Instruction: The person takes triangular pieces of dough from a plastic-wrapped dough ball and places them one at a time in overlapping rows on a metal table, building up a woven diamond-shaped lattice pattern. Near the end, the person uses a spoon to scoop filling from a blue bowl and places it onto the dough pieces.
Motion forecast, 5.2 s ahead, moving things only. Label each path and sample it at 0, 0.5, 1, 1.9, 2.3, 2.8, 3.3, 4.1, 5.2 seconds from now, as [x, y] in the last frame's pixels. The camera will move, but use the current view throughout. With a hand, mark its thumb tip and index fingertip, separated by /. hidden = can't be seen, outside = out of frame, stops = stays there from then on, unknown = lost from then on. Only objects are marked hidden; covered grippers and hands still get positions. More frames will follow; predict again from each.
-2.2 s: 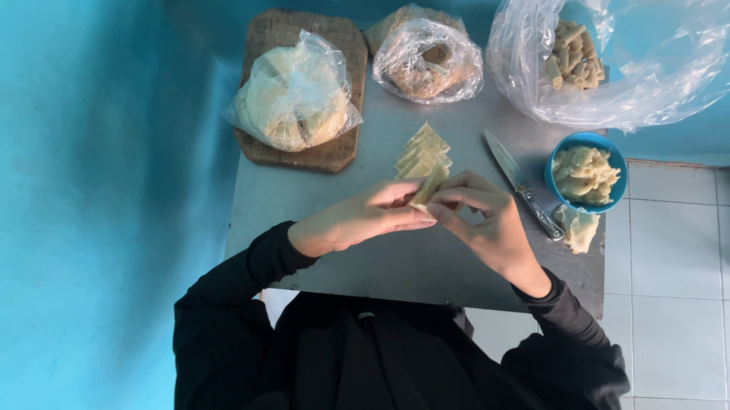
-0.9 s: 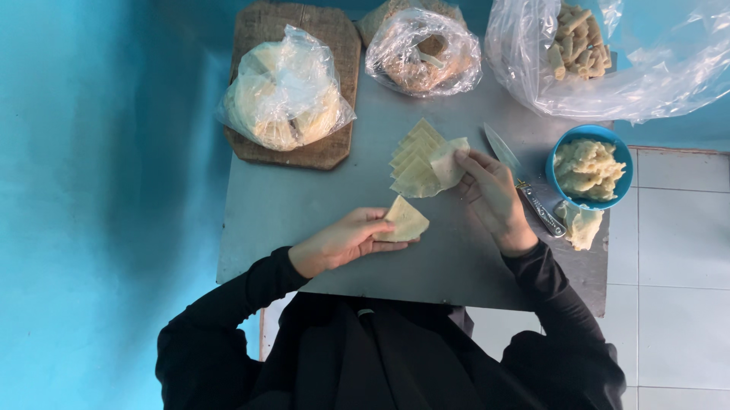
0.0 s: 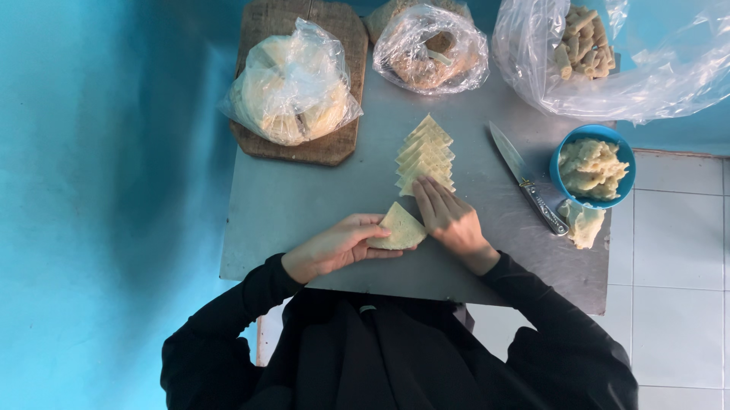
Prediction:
stack of triangular dough wrappers: [398, 229] [396, 225] [414, 194] [423, 203] [417, 191] [426, 216] [419, 255] [421, 273] [423, 270]
thin triangular dough wrapper: hidden hidden hidden hidden hidden [445, 180] [446, 165] [420, 194] [421, 197]
left hand: [389, 228]/[409, 226] [384, 224]/[408, 223] [390, 176]/[418, 189] [416, 187]/[440, 193] [417, 184]/[434, 188] [417, 212]/[428, 215] [413, 247]/[420, 259] [415, 266]/[424, 278] [416, 261]/[427, 273]
right hand: [427, 199]/[419, 178] [415, 201]/[415, 182] [449, 211]/[456, 196] [445, 196]/[446, 184] [431, 212]/[448, 176] [463, 172]/[448, 167] [447, 176]/[442, 162] [424, 214]/[411, 193] [427, 178]/[431, 169]

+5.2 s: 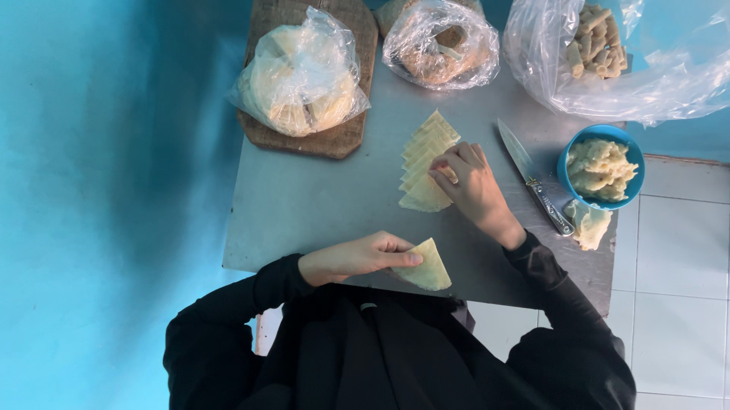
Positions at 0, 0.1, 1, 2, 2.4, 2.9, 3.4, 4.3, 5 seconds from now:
stack of triangular dough wrappers: [425, 266] [425, 265] [425, 237] [442, 186] [429, 191] [430, 198] [425, 195] [381, 194] [378, 197]
thin triangular dough wrapper: hidden hidden hidden hidden hidden hidden [437, 181] [425, 191] [424, 189]
left hand: [419, 257]/[429, 270] [418, 256]/[428, 268] [411, 228]/[428, 237] [422, 188]/[418, 198] [435, 216]/[446, 205] [423, 193]/[436, 201] [416, 188]/[431, 197] [365, 190]/[387, 196] [363, 193]/[385, 198]
right hand: [432, 175]/[436, 166] [430, 174]/[435, 165] [435, 218]/[426, 201] [444, 206]/[448, 195] [436, 201]/[445, 185] [442, 192]/[443, 182] [438, 190]/[441, 177] [430, 209]/[418, 187] [410, 208]/[414, 194]

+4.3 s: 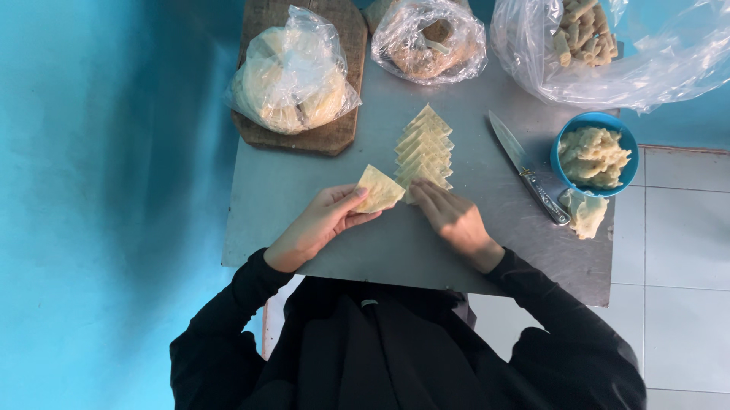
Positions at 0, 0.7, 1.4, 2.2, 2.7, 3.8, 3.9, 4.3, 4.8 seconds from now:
stack of triangular dough wrappers: [378, 191] [375, 194] [429, 181] [424, 180] [433, 195] [366, 189] [367, 190] [371, 191] [417, 207]
thin triangular dough wrapper: hidden hidden hidden hidden [454, 161] [416, 197] [416, 197] [413, 204] hidden
left hand: [362, 188]/[384, 193] [359, 190]/[382, 195] [405, 161]/[437, 174] [425, 197]/[440, 190] [420, 208]/[438, 202] [348, 188]/[373, 184] [349, 189]/[374, 184] [353, 190]/[378, 188] [411, 213]/[417, 192]
right hand: [427, 205]/[415, 183] [408, 204]/[411, 191] [434, 216]/[432, 195] [442, 194]/[440, 183] [480, 148]/[461, 146] [427, 219]/[414, 200] [426, 221]/[414, 200] [420, 223]/[407, 205] [436, 204]/[434, 194]

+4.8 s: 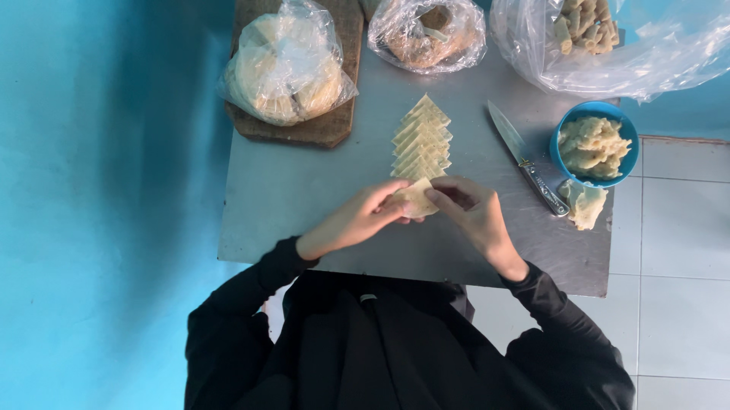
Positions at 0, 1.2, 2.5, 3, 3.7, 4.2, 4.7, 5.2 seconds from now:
left hand: [409, 206]/[415, 184] [496, 358]/[553, 329] unknown
right hand: [435, 196]/[432, 186] [442, 196]/[453, 180] [569, 194]/[568, 182] [560, 190]/[571, 171] [558, 195]/[577, 171] [478, 222]/[459, 206] [446, 214]/[414, 193] [474, 200]/[454, 171]

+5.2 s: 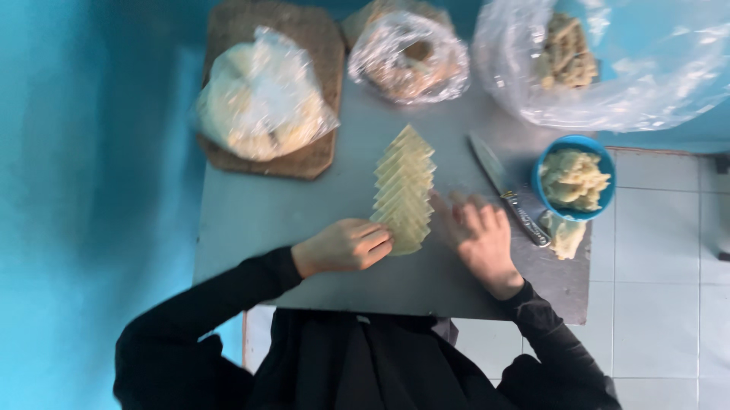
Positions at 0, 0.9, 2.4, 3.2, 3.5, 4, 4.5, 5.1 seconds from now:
left hand: [379, 247]/[383, 242] [371, 245]/[380, 240] [371, 239]/[383, 229] [370, 237]/[381, 232] [365, 239]/[379, 233] [356, 246]/[376, 234] [357, 244]/[375, 234] [362, 242]/[380, 232]
right hand: [458, 223]/[437, 194] [517, 189]/[528, 174] [414, 230]/[400, 203] [417, 206]/[405, 182] [421, 197]/[419, 168] [517, 204]/[543, 188] [513, 206]/[525, 193] [470, 219]/[477, 190]

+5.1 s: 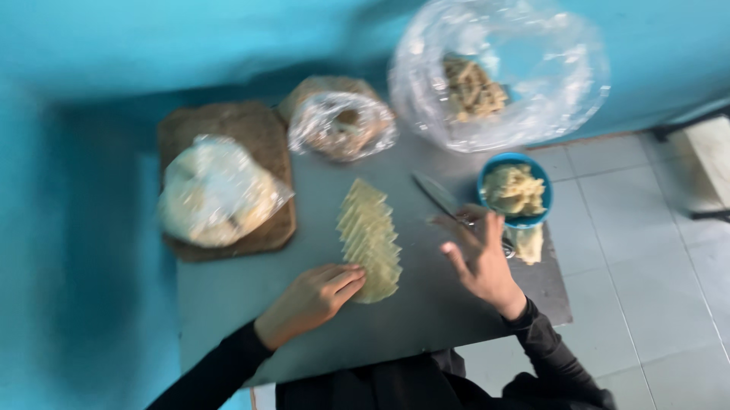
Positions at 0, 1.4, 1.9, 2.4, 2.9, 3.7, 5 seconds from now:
left hand: [346, 294]/[361, 279] [360, 262]/[360, 237] [368, 276]/[358, 237] [369, 273]/[358, 234] [370, 275]/[359, 235] [370, 276]/[361, 242] [362, 273]/[355, 243]
right hand: [440, 246]/[438, 218] [403, 263]/[386, 234] [399, 289]/[378, 264] [394, 274]/[376, 245] [402, 266]/[381, 245] [386, 239]/[365, 212] [481, 216]/[506, 194]

